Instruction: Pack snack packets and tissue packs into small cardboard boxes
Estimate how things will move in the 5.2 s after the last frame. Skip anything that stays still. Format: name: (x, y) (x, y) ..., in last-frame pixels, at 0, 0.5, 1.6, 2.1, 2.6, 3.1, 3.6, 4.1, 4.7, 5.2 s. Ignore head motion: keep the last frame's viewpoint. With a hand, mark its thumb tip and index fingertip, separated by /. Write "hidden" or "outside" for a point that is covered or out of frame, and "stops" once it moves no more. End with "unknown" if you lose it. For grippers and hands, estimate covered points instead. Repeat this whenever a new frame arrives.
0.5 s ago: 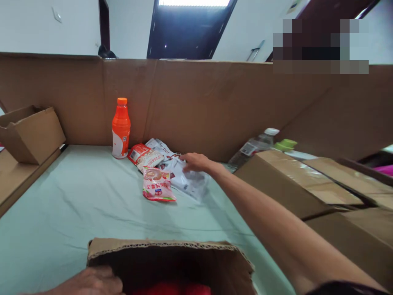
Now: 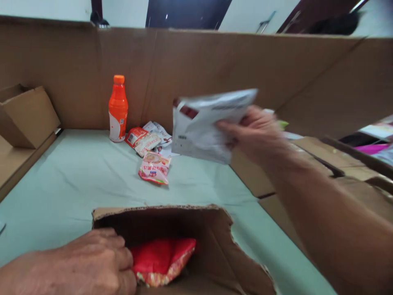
small taped cardboard box: hidden (178, 277) hidden hidden (174, 275) (163, 264) hidden hidden (161, 248) (152, 258)
white packet with brown print: (209, 125) (150, 248) hidden (164, 250) (164, 250) (164, 250) (164, 250) (164, 250) (164, 250) hidden
white packet with brown print: (163, 150) (163, 150) (166, 149) (214, 102) (143, 233) (151, 233) (151, 233) (151, 233) (151, 233) hidden
right hand: (211, 124)/(206, 119) (170, 255)/(170, 266) (156, 134)/(159, 132) (218, 124)/(217, 120) (168, 252)/(169, 249) (173, 220)/(156, 223) (163, 141)/(167, 139) (161, 146)/(163, 147) (220, 238)/(207, 232) (204, 269)/(178, 216)

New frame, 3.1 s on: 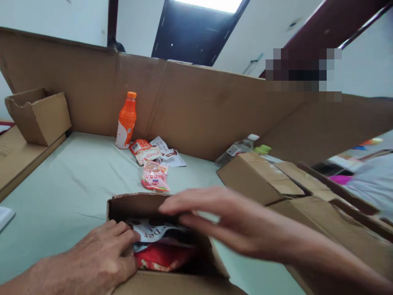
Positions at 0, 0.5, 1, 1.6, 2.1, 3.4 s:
small taped cardboard box: (166, 250) hidden hidden (167, 233) (160, 239) (227, 178)
right hand: (178, 210)/(163, 214) (165, 151)/(168, 150) (163, 155)/(165, 157) (214, 232)/(203, 226) (200, 253)/(180, 211) (237, 181)/(248, 176)

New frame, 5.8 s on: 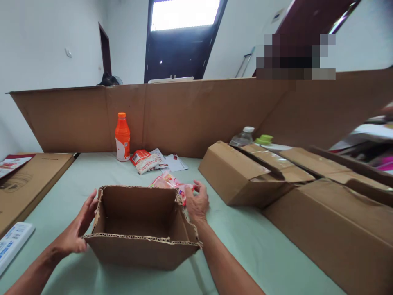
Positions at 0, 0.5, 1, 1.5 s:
small cardboard box with torn flaps: (142, 228) (149, 227) (144, 212) hidden
orange and white Squirrel snack packet: (145, 161) (145, 161) (152, 158) (173, 147)
pink snack packet: (172, 185) (163, 185) stops
left hand: (85, 236)/(96, 190) (110, 189)/(114, 191) (117, 197)/(119, 197) unknown
right hand: (185, 184)/(189, 183) (172, 165)/(174, 162) unknown

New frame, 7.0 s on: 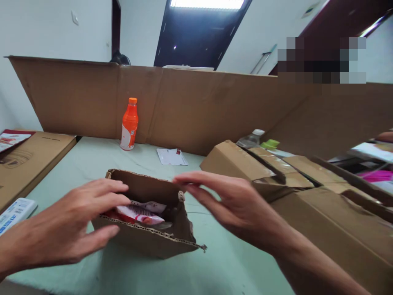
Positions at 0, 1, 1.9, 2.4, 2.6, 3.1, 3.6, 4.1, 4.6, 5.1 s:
small cardboard box with torn flaps: (150, 217) (143, 215) (284, 227) stops
white packet with brown mark: (172, 157) (172, 157) (172, 157) (172, 157) (169, 156) (148, 150) stops
left hand: (112, 225)/(131, 207) (103, 202)/(116, 196) (137, 217)/(141, 209) (128, 210)/(131, 197) (132, 214)/(133, 198) (138, 217)/(136, 199) (133, 216)/(131, 199) (132, 282)/(138, 240) (128, 245)/(129, 221) (84, 229)/(82, 209)
right hand: (183, 188)/(169, 186) (162, 252)/(150, 207) (321, 247)/(382, 231) (184, 188)/(182, 181) (172, 164)/(176, 160) (145, 160)/(149, 156) (151, 211)/(148, 199) (138, 292)/(129, 251) outside/(130, 285) outside/(130, 287)

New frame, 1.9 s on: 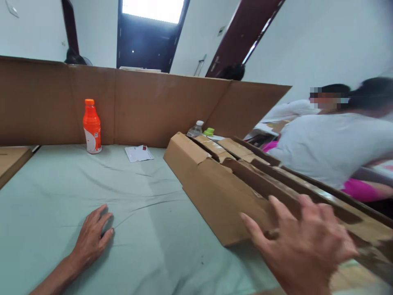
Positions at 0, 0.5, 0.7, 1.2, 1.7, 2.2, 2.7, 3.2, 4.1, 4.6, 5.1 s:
small cardboard box with torn flaps: (230, 201) (230, 201) (230, 201) (230, 201) (230, 201) (230, 201) (230, 201) (230, 201) (230, 201) (230, 201) (218, 197)
white packet with brown mark: (139, 153) (139, 153) (135, 156) (115, 153) stops
left hand: (108, 226)/(112, 215) (98, 221)/(101, 206) (104, 224)/(104, 206) (109, 226)/(107, 207) (104, 226)/(102, 207) outside/(110, 251) (98, 262)/(99, 234) (46, 260)/(42, 237) (105, 226)/(106, 203) (140, 289)/(149, 250) (138, 287)/(151, 250)
right hand: (241, 210)/(265, 189) (151, 184)/(149, 177) (139, 163)/(143, 158) (115, 163)/(118, 159) (123, 215)/(120, 202) outside/(101, 267) outside outside outside (172, 261)/(161, 242) (227, 194)/(226, 192)

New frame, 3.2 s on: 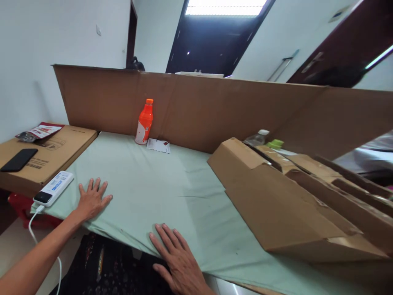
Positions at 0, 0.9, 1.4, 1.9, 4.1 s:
small cardboard box with torn flaps: (286, 213) (286, 213) (286, 213) (274, 210) (168, 196)
left hand: (109, 197)/(106, 183) (153, 188)/(153, 175) (175, 236)/(185, 218) (175, 234)/(189, 216) (139, 190)/(135, 157)
right hand: (159, 258)/(147, 234) (156, 255)/(149, 232) (211, 222)/(204, 206) (288, 193)/(286, 194) (190, 137)/(187, 142)

